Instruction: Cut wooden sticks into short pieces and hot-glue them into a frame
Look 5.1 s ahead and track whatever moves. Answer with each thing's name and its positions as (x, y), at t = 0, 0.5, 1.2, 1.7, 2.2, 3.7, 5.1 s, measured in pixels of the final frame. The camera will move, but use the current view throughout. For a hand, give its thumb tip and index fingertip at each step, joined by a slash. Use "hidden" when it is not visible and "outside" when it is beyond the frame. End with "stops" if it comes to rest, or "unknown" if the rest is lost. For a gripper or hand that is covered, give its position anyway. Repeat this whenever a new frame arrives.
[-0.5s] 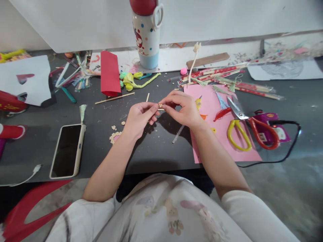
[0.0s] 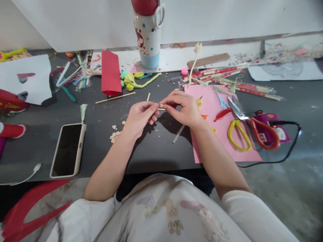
yellow hot glue gun: (201, 111) (201, 111) (201, 111) (201, 111) (201, 111) (195, 116) (193, 110)
small pale wooden piece: (161, 106) (165, 100) (165, 100) (165, 100) (162, 102) (160, 107) (156, 101)
left hand: (161, 104)/(160, 107) (162, 110)/(157, 113) (148, 94)/(154, 100) (159, 109)/(157, 104) (157, 107)/(159, 103) (161, 105)/(160, 109) (156, 101)/(157, 105)
right hand: (164, 106)/(161, 105) (167, 101)/(164, 100) (167, 101)/(163, 100) (167, 101)/(164, 100) (165, 104)/(162, 102) (194, 124)/(203, 121) (187, 119)/(182, 123)

